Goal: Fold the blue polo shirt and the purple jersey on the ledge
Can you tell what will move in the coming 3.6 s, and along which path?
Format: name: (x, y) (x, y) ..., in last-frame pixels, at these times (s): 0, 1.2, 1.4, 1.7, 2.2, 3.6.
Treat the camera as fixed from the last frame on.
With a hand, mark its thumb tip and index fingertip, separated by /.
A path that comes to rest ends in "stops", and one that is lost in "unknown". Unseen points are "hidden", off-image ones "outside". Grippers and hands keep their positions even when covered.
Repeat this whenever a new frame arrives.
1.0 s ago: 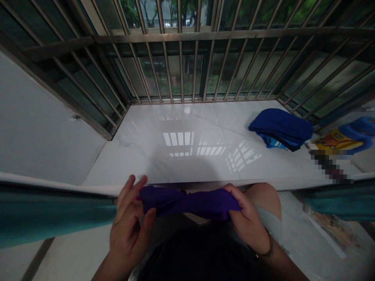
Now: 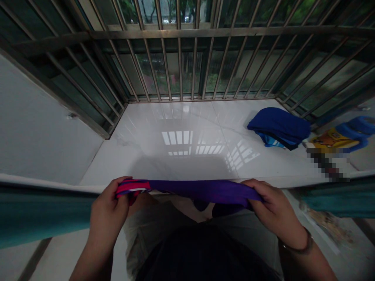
purple jersey with pink-striped sleeve: (193, 192) (184, 144) (183, 145) (191, 168) (189, 168) (193, 154)
left hand: (124, 192)/(130, 179) (160, 173)/(159, 164) (155, 158)/(148, 153) (178, 144)/(174, 140) (166, 153)/(161, 147) (125, 101)/(112, 97)
right hand: (245, 192)/(239, 191) (222, 158)/(222, 156) (222, 162)/(221, 164) (191, 226)/(192, 226) (215, 162)/(215, 158) (269, 108)/(268, 103)

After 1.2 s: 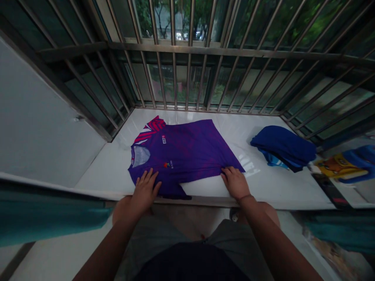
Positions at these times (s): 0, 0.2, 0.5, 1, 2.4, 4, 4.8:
purple jersey with pink-striped sleeve: (185, 155) (184, 155) (190, 181) (187, 181) (193, 168) (196, 180) (194, 175)
left hand: (158, 182)/(157, 173) (154, 166)/(148, 160) (179, 154)/(175, 149) (165, 162)/(162, 155) (132, 110)/(120, 105) unknown
right hand: (222, 173)/(222, 170) (223, 178)/(222, 180) (184, 247)/(186, 248) (215, 176)/(215, 173) (274, 129)/(273, 123) (241, 220)/(242, 222) (246, 172)/(250, 172)

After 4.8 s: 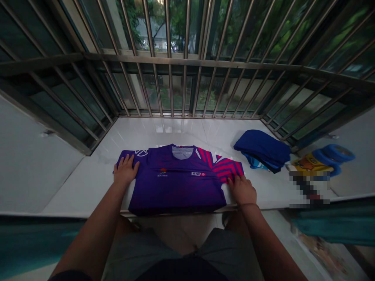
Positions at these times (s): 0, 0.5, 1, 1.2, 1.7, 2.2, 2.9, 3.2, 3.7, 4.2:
purple jersey with pink-striped sleeve: (180, 183) (176, 185) (180, 186) (180, 190) (175, 189) (175, 190) (174, 189) (176, 188) (176, 185) (177, 182)
left hand: (138, 161)/(134, 155) (127, 163)/(118, 162) (156, 164)/(160, 159) (188, 173)/(191, 165) (189, 171)/(191, 163) (189, 171)/(191, 162) (188, 169)/(190, 162) (187, 167)/(189, 159) (188, 161)/(190, 152) (188, 156)/(189, 148)
right hand: (231, 176)/(235, 176) (237, 170)/(237, 174) unknown

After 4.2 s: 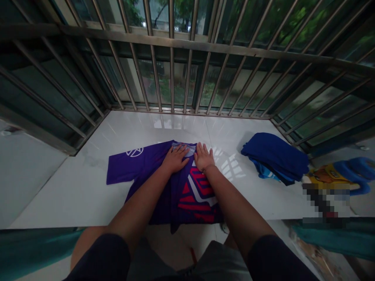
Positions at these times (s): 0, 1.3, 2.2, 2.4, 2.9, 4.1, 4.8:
purple jersey with pink-striped sleeve: (175, 189) (172, 185) (178, 190) (177, 189) (181, 189) (182, 189) (184, 188)
left hand: (188, 159)/(190, 150) (126, 185)/(120, 175) (117, 184)/(108, 178) (116, 180)/(110, 177) (131, 159)/(131, 158) (142, 181)/(145, 176) (143, 180)/(144, 178)
right hand: (194, 153)/(196, 144) (193, 145)/(195, 139) (224, 173)/(227, 172) (218, 182)/(226, 174) (218, 186)/(223, 177) (197, 196)/(198, 185) (167, 194)/(168, 192)

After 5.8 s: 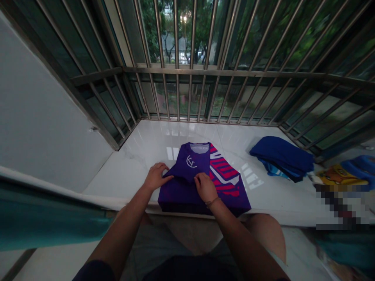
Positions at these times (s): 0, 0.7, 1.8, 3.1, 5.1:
purple jersey with pink-striped sleeve: (200, 180) (201, 179) (200, 180) (200, 180) (200, 195)
left hand: (172, 175)/(169, 170) (169, 172)/(168, 172) (164, 169)/(164, 171) (162, 168)/(162, 169) (177, 218)/(176, 217)
right hand: (196, 177)/(195, 180) (194, 184)/(193, 185) (194, 184)/(193, 185) (194, 184)/(193, 184) (234, 230)/(227, 223)

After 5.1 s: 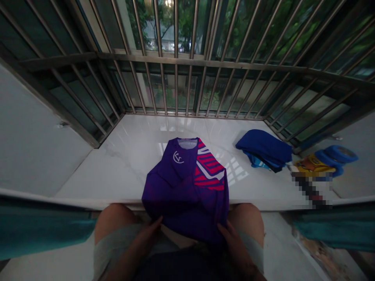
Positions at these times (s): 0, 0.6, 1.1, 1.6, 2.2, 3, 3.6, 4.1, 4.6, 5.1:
purple jersey with pink-striped sleeve: (186, 189) (188, 195) (187, 151) (184, 154) (185, 158) (189, 166) (189, 170) (187, 170) (188, 176) (190, 171)
left hand: (163, 213)/(163, 212) (152, 234)/(154, 225) (161, 139)/(164, 138) (172, 143)/(170, 138) (178, 142)/(177, 141) (150, 177)/(155, 177) (156, 181)/(158, 175) (151, 177)/(151, 178) (146, 205)/(145, 206) (149, 183)/(148, 184)
right hand: (217, 220)/(212, 214) (234, 219)/(233, 218) (214, 135)/(219, 131) (207, 154)/(207, 154) (197, 146)/(198, 146) (223, 182)/(215, 177) (222, 176)/(225, 172) (219, 170)/(217, 168) (233, 196)/(234, 198) (237, 186)/(234, 185)

